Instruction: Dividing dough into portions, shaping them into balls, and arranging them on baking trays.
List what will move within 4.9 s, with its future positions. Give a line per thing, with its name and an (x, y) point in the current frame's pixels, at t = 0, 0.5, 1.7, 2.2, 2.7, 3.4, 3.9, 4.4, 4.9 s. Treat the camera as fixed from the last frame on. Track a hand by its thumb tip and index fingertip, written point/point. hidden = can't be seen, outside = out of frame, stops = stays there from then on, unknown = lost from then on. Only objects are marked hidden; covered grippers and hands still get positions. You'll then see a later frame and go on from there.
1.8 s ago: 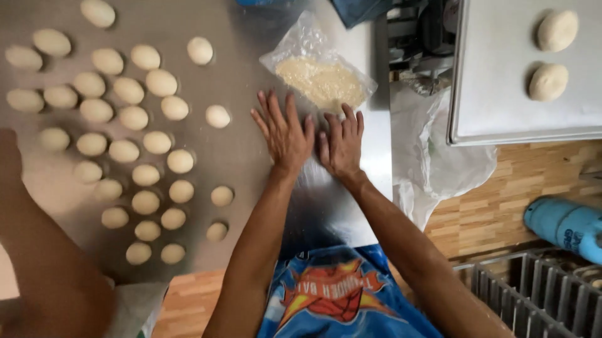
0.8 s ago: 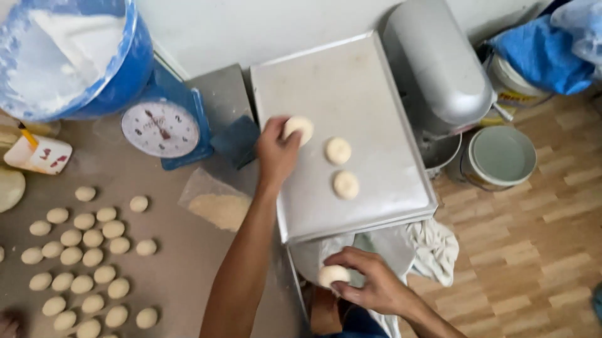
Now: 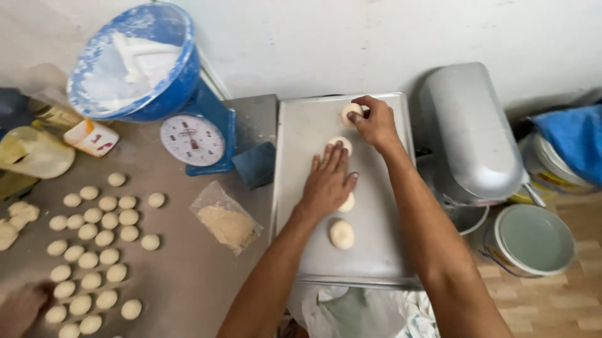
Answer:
dough ball: (353, 114) (339, 119) (348, 125) stops
dough ball: (150, 241) (150, 241) hidden (160, 291) (177, 252) (222, 261) (194, 282) (190, 279) (185, 275)
dough ball: (156, 200) (156, 200) (158, 200) (181, 236) (202, 249) (236, 269) (239, 302) (243, 299) (246, 297)
left hand: (356, 176)/(346, 150) (354, 172)/(346, 149) (156, 247)/(144, 229) (164, 290)/(160, 283) (174, 258)/(170, 241) (215, 267)/(218, 254) (192, 289)/(195, 267) (195, 256)/(185, 235) (180, 274)/(177, 259)
right hand: (350, 117)/(353, 103) (336, 116)/(345, 97) (147, 212)/(142, 200) (157, 242)/(167, 235) (202, 253)/(200, 239) (216, 269)/(222, 263) (215, 306)/(229, 284) (216, 262)/(225, 248) (231, 305)/(238, 288)

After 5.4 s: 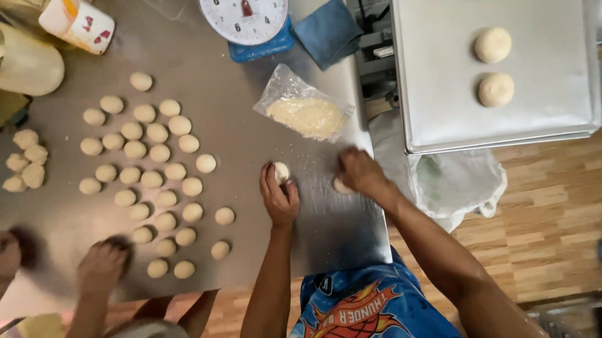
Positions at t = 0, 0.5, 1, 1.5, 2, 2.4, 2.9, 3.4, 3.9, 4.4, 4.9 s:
dough ball: (280, 173) (277, 174) (281, 174) (356, 138) (457, 52) (459, 54) stops
dough ball: (342, 185) (318, 155) (392, 184) (572, 86) (510, 43) (533, 42) (538, 43) stops
dough ball: (224, 216) (224, 216) (224, 216) (224, 216) (224, 216) (224, 216) (224, 216) (241, 224) (289, 149) (305, 167) (282, 189)
dough ball: hidden hidden hidden hidden (289, 196) (289, 196) (239, 201) (274, 176) (307, 152) (351, 191) (326, 187)
left hand: (290, 182)/(274, 167) (280, 184)/(268, 169) (291, 179)/(278, 167) (373, 144)/(359, 130) (484, 50)/(466, 30) (518, 83)/(516, 47) (272, 201)/(261, 189) (240, 224)/(224, 220) (285, 159)/(277, 139) (294, 163)/(298, 148) (290, 182)/(273, 158)
right hand: (340, 178)/(340, 167) (315, 170)/(316, 169) (402, 185)/(405, 171) (598, 96)/outside (560, 36)/(567, 7) (564, 60)/(559, 36) (356, 198)/(342, 182) (235, 201)/(227, 191) (313, 155)/(314, 147) (364, 186)/(356, 179) (336, 176)/(345, 150)

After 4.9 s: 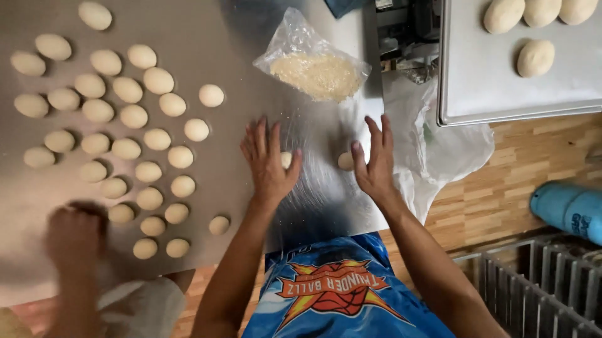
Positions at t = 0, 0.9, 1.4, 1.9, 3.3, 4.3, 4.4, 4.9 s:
dough ball: (285, 161) (325, 159) (493, 56) (506, 62) (503, 67) stops
dough ball: (347, 161) (371, 183) (575, 49) (594, 57) (576, 60) stops
dough ball: hidden hidden hidden hidden (248, 189) (310, 148) (309, 152) (292, 151)
dough ball: (211, 95) (211, 95) (211, 95) (211, 95) (290, 115) (377, 167) (368, 166) (370, 174)
left hand: (299, 153)/(280, 126) (337, 168)/(331, 155) (532, 64)/(530, 40) (590, 108)/outside (253, 191)/(239, 187) (324, 156)/(317, 134) (319, 160)/(314, 134) (337, 113)/(320, 86)
right hand: (354, 148)/(365, 119) (377, 193)/(380, 174) (594, 52)/(600, 38) outside (285, 131)/(293, 111) (363, 171)/(378, 150) (357, 177)/(374, 148) (342, 126)/(351, 106)

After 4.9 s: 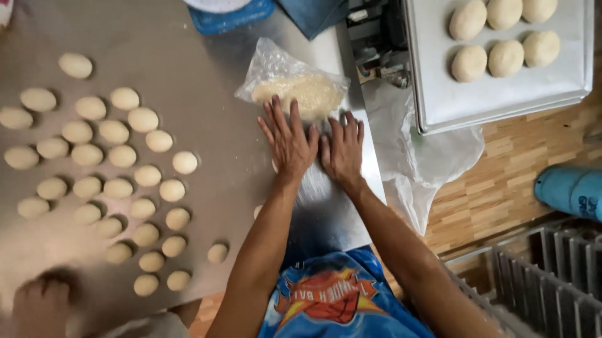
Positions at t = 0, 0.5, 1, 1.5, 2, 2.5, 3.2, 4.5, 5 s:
dough ball: (276, 165) (294, 165) outside outside outside outside stops
dough ball: (355, 180) (357, 188) outside outside outside outside outside stops
dough ball: hidden hidden hidden hidden hidden hidden (256, 200) (278, 166) (289, 170)
dough ball: hidden hidden hidden hidden (327, 183) (255, 194) (296, 133) (335, 173) (327, 180)
left hand: (316, 124)/(294, 99) (301, 170)/(288, 159) outside outside outside (266, 196)/(258, 190) (267, 200)/(253, 193) (287, 177)/(282, 153) (294, 146)/(277, 126)
right hand: (321, 136)/(328, 115) (363, 193)/(356, 190) outside outside outside (323, 185)/(313, 167) (299, 141)/(309, 140) (321, 182)/(329, 162) (331, 151)/(334, 133)

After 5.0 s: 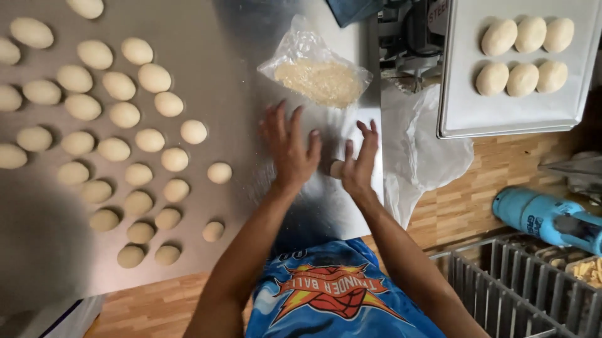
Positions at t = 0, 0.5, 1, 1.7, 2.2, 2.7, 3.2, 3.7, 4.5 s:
dough ball: (302, 153) (305, 158) (308, 163) (405, 48) outside outside outside outside outside
dough ball: (338, 169) (339, 162) (364, 190) (593, 36) outside outside hidden hidden outside
left hand: (316, 130)/(303, 107) (304, 119)/(304, 105) (322, 170)/(311, 162) (444, 64)/(432, 50) outside outside outside outside outside
right hand: (349, 141)/(356, 123) (362, 134)/(355, 116) (366, 199)/(371, 186) (589, 53)/outside outside outside outside outside outside

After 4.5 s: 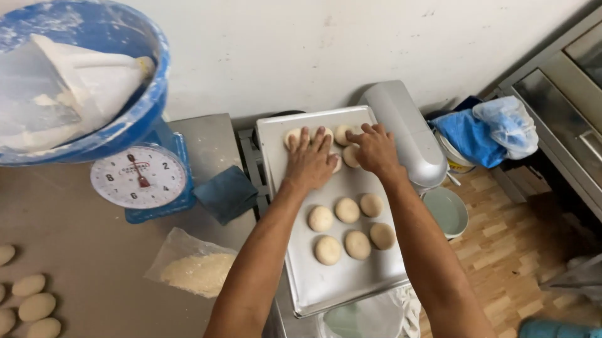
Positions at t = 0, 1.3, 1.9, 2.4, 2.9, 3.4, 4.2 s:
metal baking tray: (339, 207) (340, 202) (341, 204) (382, 327) outside outside outside
dough ball: (344, 134) (352, 144) stops
left hand: (336, 157)/(329, 136) (300, 287)/(289, 287) (274, 279)/(278, 280) outside outside outside outside
right hand: (365, 150)/(348, 139) (434, 250)/(430, 250) (434, 271)/(427, 273) outside outside outside outside

